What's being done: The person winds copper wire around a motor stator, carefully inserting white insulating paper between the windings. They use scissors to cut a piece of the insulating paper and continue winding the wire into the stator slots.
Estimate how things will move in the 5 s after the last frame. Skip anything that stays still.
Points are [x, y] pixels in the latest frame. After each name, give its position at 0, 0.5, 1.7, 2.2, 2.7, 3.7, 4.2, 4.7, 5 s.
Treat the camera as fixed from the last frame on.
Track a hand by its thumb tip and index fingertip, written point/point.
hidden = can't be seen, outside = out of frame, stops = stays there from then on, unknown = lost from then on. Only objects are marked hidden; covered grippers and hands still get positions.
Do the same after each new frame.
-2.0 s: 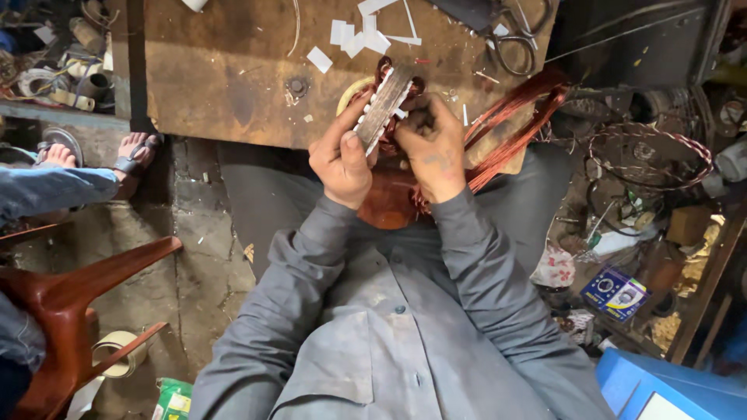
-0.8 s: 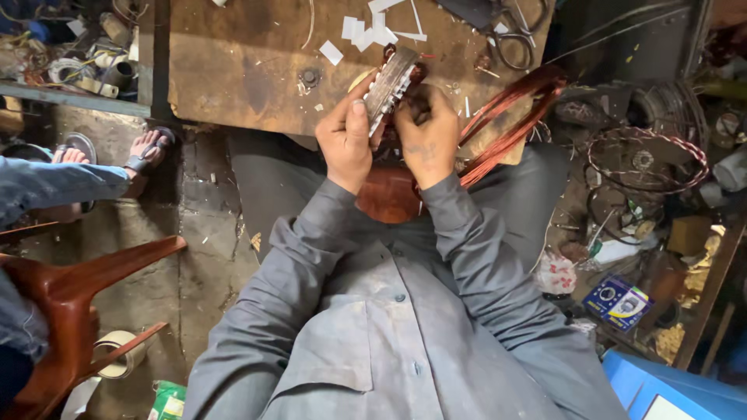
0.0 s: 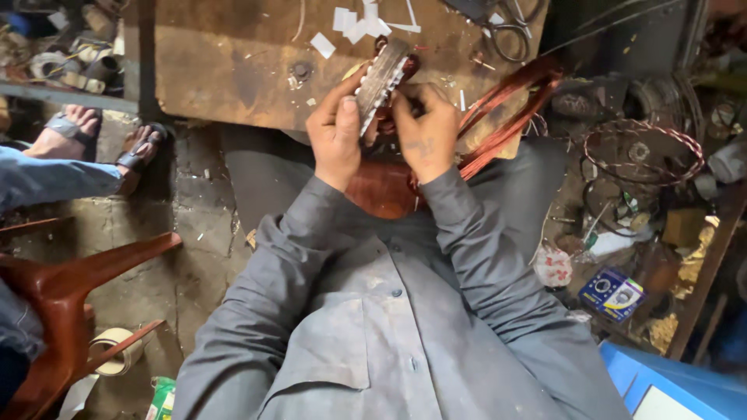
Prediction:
motor stator with copper windings: [383, 84] [389, 84] [375, 89] [373, 89] [375, 88] [367, 78] [367, 71] [369, 93] [365, 93]
left hand: [350, 98]/[361, 71] [360, 103]/[369, 72] [365, 82]/[369, 52] [369, 83]/[367, 56] [371, 86]/[367, 57] [386, 59]/[376, 24] [368, 44]/[363, 4] [378, 73]/[372, 29] [376, 73]/[373, 29]
right hand: [399, 92]/[401, 90] [397, 91]/[402, 95] [400, 91]/[402, 92] [398, 91]/[402, 94] [398, 90]/[403, 95] [401, 77]/[409, 70] [402, 71]/[402, 50] [409, 85]/[403, 64] [429, 76]/[428, 64]

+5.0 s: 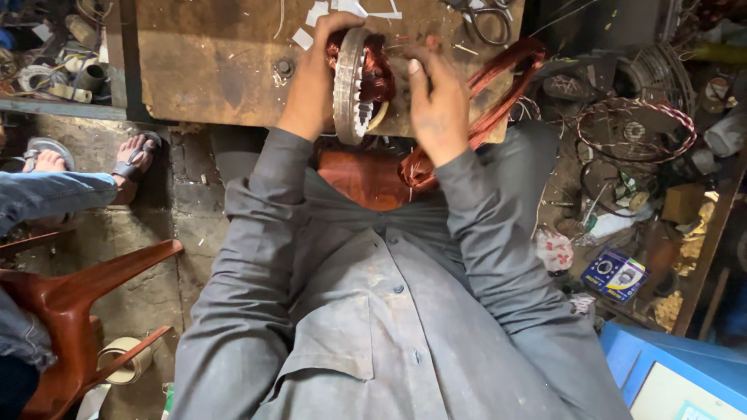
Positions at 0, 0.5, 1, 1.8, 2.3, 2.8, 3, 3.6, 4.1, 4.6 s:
motor stator with copper windings: [351, 84] [346, 89] [350, 88] [349, 93] [364, 92] [366, 91] [364, 90] [373, 89] [362, 97] [355, 96]
left hand: [362, 63]/[355, 18] [356, 64]/[338, 27] [326, 76]/[319, 34] [332, 111]/[339, 97] [332, 100]/[330, 82] [339, 123]/[342, 77] [330, 117]/[339, 80] [326, 95]/[314, 51] [359, 71]/[376, 37] [362, 78]/[361, 33]
right hand: [415, 63]/[413, 52] [375, 85]/[393, 59] [382, 106]/[379, 75] [381, 111]/[383, 70] [387, 104]/[393, 80] [395, 96]/[403, 86] [379, 88]/[375, 71] [403, 96]/[406, 83] [401, 93]/[399, 83] [405, 105]/[389, 92]

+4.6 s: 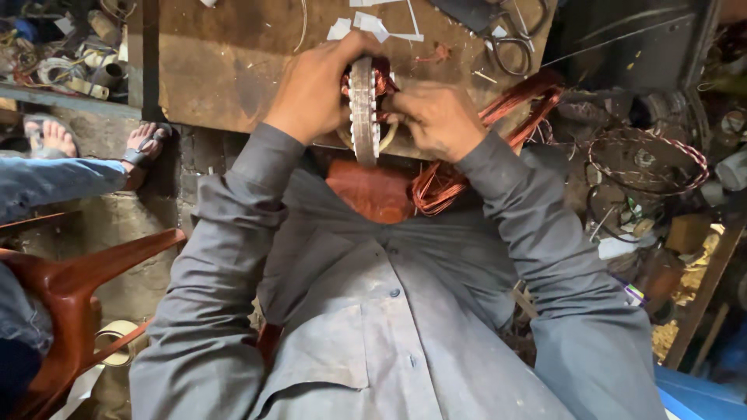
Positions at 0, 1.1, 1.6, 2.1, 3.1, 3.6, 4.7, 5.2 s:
motor stator with copper windings: [364, 108] [375, 104] [372, 105] [371, 95] [380, 108] [380, 112] [378, 105] [377, 99]
left hand: [372, 92]/[374, 50] [375, 88]/[381, 46] [374, 91]/[383, 50] [345, 87]/[332, 31] [356, 114]/[366, 99] [360, 118]/[355, 92] [349, 93]/[355, 53] [350, 90]/[351, 49]
right hand: [411, 119]/[397, 107] [405, 113]/[408, 81] [403, 114]/[405, 77] [411, 117]/[411, 74] [400, 124]/[399, 101] [401, 111]/[395, 92] [394, 108]/[394, 80] [394, 109]/[389, 97]

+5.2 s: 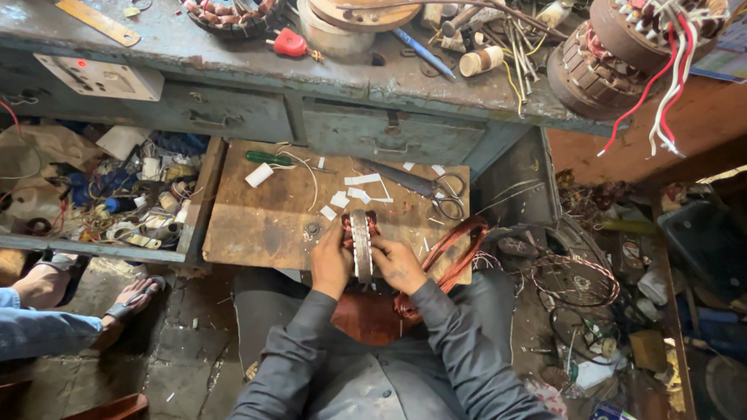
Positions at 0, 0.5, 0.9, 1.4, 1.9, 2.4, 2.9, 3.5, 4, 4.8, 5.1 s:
left hand: [342, 241]/[342, 216] [341, 242]/[334, 215] [343, 249]/[339, 215] [346, 257]/[358, 240] [342, 258]/[353, 245] [358, 305]/[351, 241] [373, 299]/[355, 251] [371, 301]/[354, 263] [345, 240]/[336, 206] [364, 233]/[370, 213] [372, 233]/[368, 210]
right hand: [373, 250]/[369, 244] [385, 257]/[376, 241] [386, 253]/[380, 243] [386, 258]/[373, 248] [381, 260]/[378, 250] [386, 286]/[368, 243] [377, 299]/[375, 252] [367, 297]/[366, 261] [379, 240]/[393, 230] [392, 250]/[392, 223] [391, 245]/[389, 223]

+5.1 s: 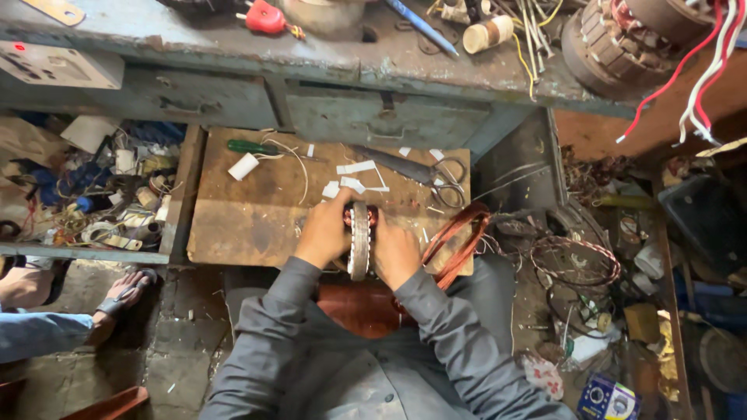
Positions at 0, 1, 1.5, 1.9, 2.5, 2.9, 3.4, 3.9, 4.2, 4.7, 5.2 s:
motor stator with copper windings: [360, 239] [360, 236] [354, 237] [354, 240] [359, 236] [364, 239] [363, 237] [351, 234] [345, 235] [339, 238] [335, 237]
left hand: [362, 224]/[357, 200] [353, 223]/[353, 197] [355, 227]/[348, 200] [352, 230]/[347, 205] [341, 227]/[346, 199] [345, 227]/[347, 202] [342, 227]/[346, 200] [323, 260]/[336, 241] [317, 252]/[329, 239] [325, 243]/[330, 231] [321, 242]/[317, 228]
right hand: [382, 234]/[379, 211] [380, 237]/[385, 217] [363, 236]/[377, 230] [367, 236]/[372, 228] [370, 228]/[376, 214] [366, 233]/[370, 215] [364, 230]/[365, 215] [372, 250]/[370, 229] [377, 258]/[378, 236] [358, 256]/[353, 245] [352, 250]/[357, 238]

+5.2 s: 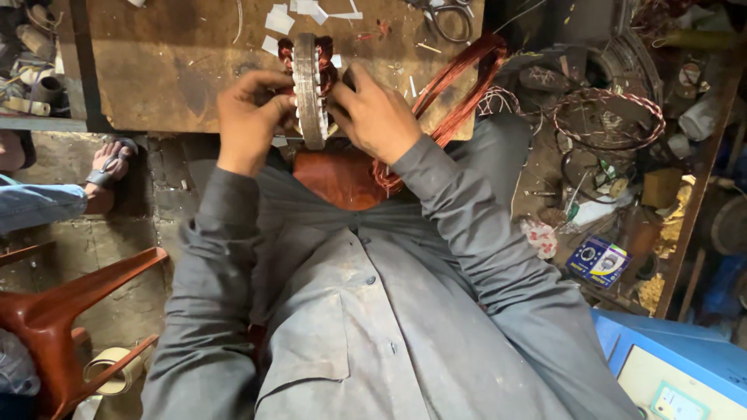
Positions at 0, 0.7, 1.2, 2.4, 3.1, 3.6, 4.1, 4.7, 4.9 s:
motor stator with copper windings: [308, 91] [309, 94] [311, 97] [335, 92] [325, 88] [320, 90] [323, 88] [325, 93] [320, 96]
left hand: [291, 98]/[284, 78] [321, 155]/[304, 125] [308, 156]/[302, 134] [304, 106]/[315, 87] [309, 99]/[312, 81] [305, 76]/[306, 75] [307, 93]/[306, 77] [339, 157]/[313, 115] [337, 159]/[303, 118]
right hand: [332, 111]/[338, 94] [340, 120]/[344, 104] [343, 116]/[344, 97] [364, 110]/[356, 99] [348, 115]/[343, 93] [347, 130]/[332, 108] [345, 115]/[342, 102] [346, 119]/[345, 106] [345, 121]/[351, 106]

